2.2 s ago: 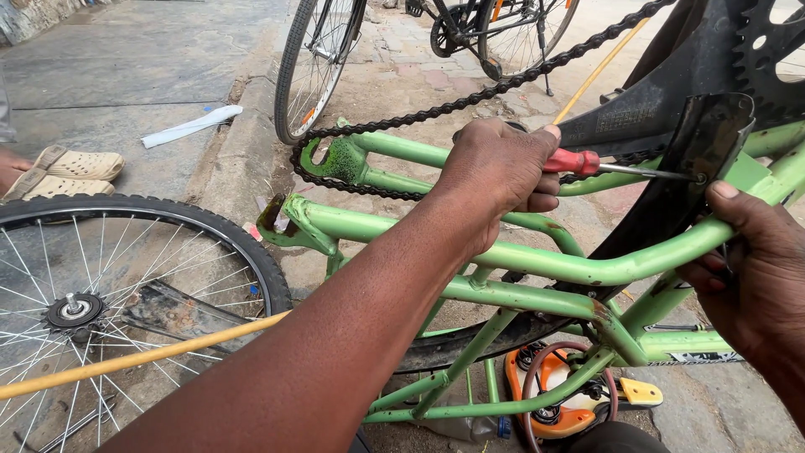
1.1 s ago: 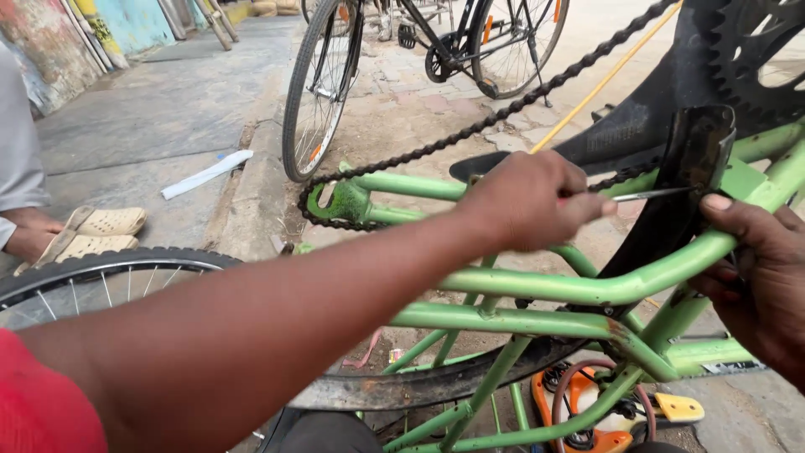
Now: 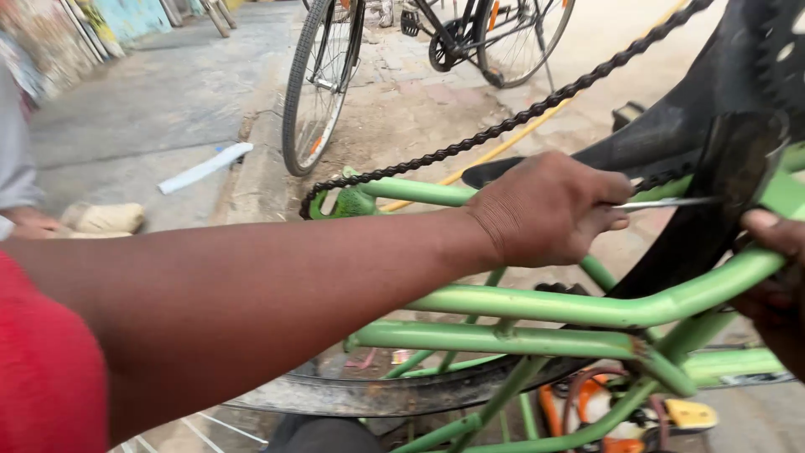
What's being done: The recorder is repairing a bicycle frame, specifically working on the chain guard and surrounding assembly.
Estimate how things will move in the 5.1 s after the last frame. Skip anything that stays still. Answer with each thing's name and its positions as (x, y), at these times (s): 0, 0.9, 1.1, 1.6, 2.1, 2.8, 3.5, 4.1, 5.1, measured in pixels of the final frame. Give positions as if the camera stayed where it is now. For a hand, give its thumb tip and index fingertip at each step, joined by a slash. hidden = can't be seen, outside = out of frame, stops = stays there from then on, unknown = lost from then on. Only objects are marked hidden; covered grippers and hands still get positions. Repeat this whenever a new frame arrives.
red-handled screwdriver: (625, 206) (595, 217) (601, 218) (603, 214) (592, 195) (621, 158) (608, 147) (604, 131) (581, 133)
left hand: (625, 217)/(616, 204) (595, 203)/(586, 225) (604, 199)/(596, 225) (610, 196)/(591, 217) (581, 185)/(585, 201) (625, 158)/(621, 170) (613, 126)/(599, 163) (599, 131)/(582, 160) (574, 116)/(576, 138)
right hand: (754, 226)/(762, 251) (738, 220)/(751, 253) (740, 216)/(747, 256) (741, 221)/(754, 269) (732, 221)/(713, 266) (738, 188)/(739, 199) (731, 172)/(724, 179) (716, 170)/(720, 207) (769, 158)/(738, 207)

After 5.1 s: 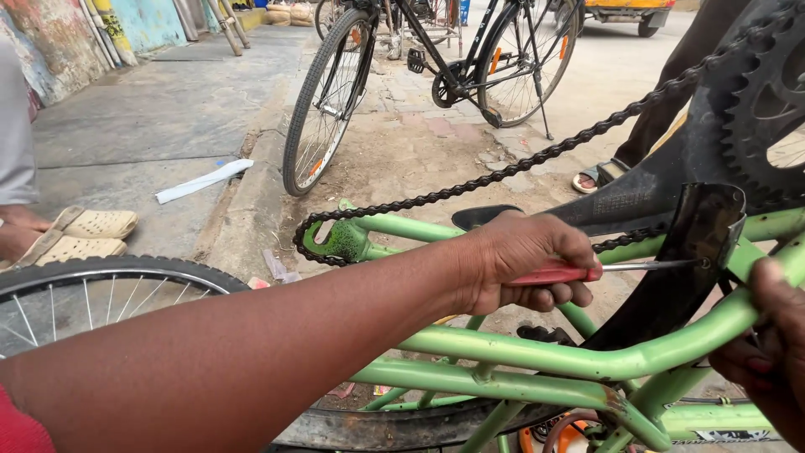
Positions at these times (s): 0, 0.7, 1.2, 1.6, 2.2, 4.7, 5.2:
red-handled screwdriver: (596, 269) (604, 296) (593, 297) (600, 286) (586, 283) (613, 288) (621, 293)
left hand: (589, 252)/(591, 272) (616, 306)/(576, 326) (593, 289)/(579, 310) (588, 284)/(585, 301) (574, 287)/(588, 294) (609, 285)/(599, 313) (614, 299)/(606, 308)
right hand: (779, 290)/(750, 335) (740, 287)/(697, 309) (735, 276)/(700, 301) unknown

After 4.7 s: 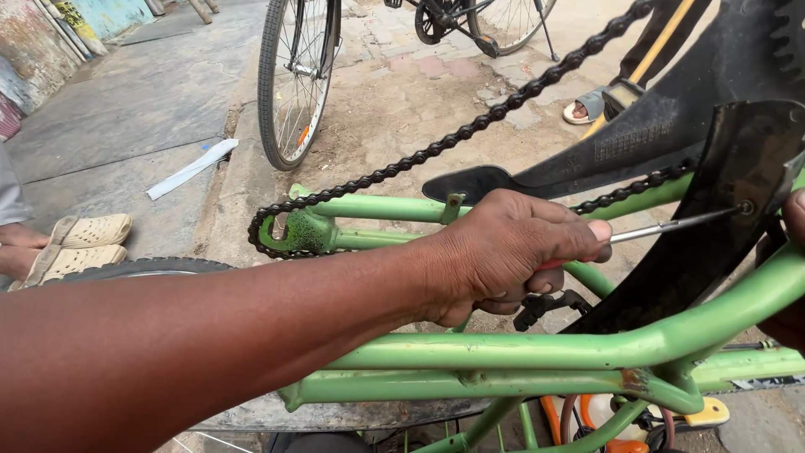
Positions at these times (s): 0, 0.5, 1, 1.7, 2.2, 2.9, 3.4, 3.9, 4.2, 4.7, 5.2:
red-handled screwdriver: (616, 238) (626, 243) (623, 235) (637, 234) (624, 240) (590, 240) (594, 242) (588, 241) (587, 239) (626, 236) (643, 240)
left hand: (610, 235)/(600, 268) (617, 253)/(609, 261) (617, 238)/(608, 235) (630, 236)/(611, 270) (619, 255)/(607, 260) (595, 218)/(595, 264) (594, 222)/(590, 267) (592, 219)/(587, 266) (588, 215)/(587, 265) (620, 237)/(603, 280) (639, 254)/(616, 280)

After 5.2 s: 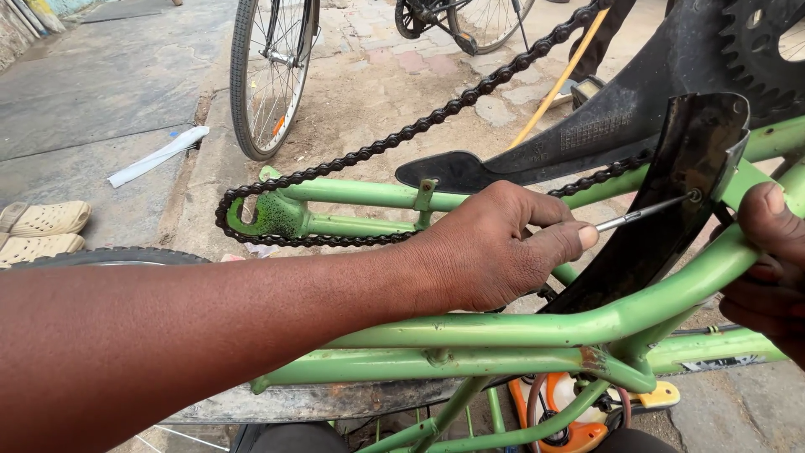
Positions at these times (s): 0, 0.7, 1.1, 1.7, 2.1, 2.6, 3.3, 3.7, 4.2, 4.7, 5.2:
red-handled screwdriver: (599, 228) (580, 202) (583, 182) (587, 178) (592, 171) (593, 179) (590, 175) (595, 178) (584, 168) (598, 177) (596, 174)
left hand: (594, 240)/(575, 265) (579, 195)/(562, 238) (580, 173)/(567, 217) (587, 166)/(572, 214) (588, 165)/(574, 208) (591, 170)/(575, 215) (588, 166)/(572, 213) (593, 168)/(574, 216) (588, 160)/(569, 208) (596, 164)/(574, 212) (596, 162)/(573, 211)
right hand: (759, 202)/(760, 270) (720, 218)/(691, 205) (721, 192)/(717, 166) (687, 236)/(681, 207) (694, 203)/(698, 182) (674, 212)/(686, 179) (686, 215)/(696, 182) (683, 186)/(690, 180) (649, 355)/(638, 341) (702, 218)/(683, 195) (670, 220)/(684, 191)

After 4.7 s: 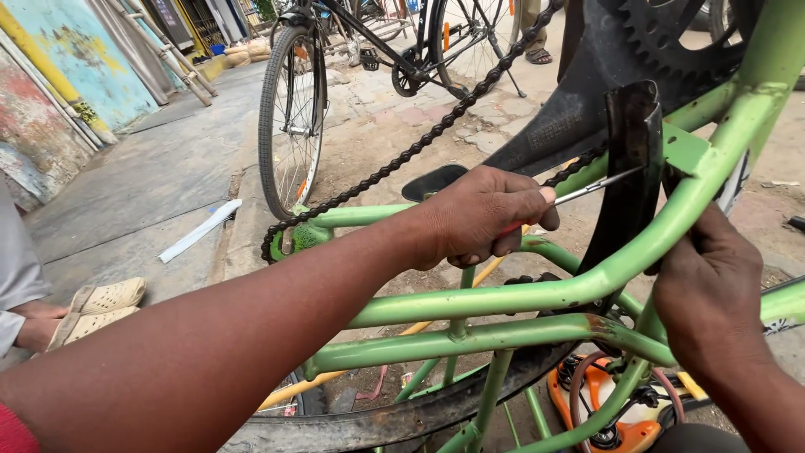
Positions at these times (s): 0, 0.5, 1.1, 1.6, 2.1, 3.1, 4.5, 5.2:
red-handled screwdriver: (556, 201) (554, 200) (550, 202) (552, 205) (567, 214) (560, 211) (556, 204) (455, 431)
left hand: (550, 192)/(547, 231) (549, 191)/(546, 231) (545, 194)/(542, 232) (549, 198)/(544, 237) (562, 214)/(562, 223) (556, 212)/(559, 225) (551, 214)/(553, 228) outside
right hand: (660, 218)/(642, 202) (639, 224)/(643, 198) (646, 218)/(646, 229) (649, 217)/(642, 215) (686, 228)/(665, 228) (675, 245)/(653, 237) (690, 218)/(678, 225) (626, 430)/(614, 389)

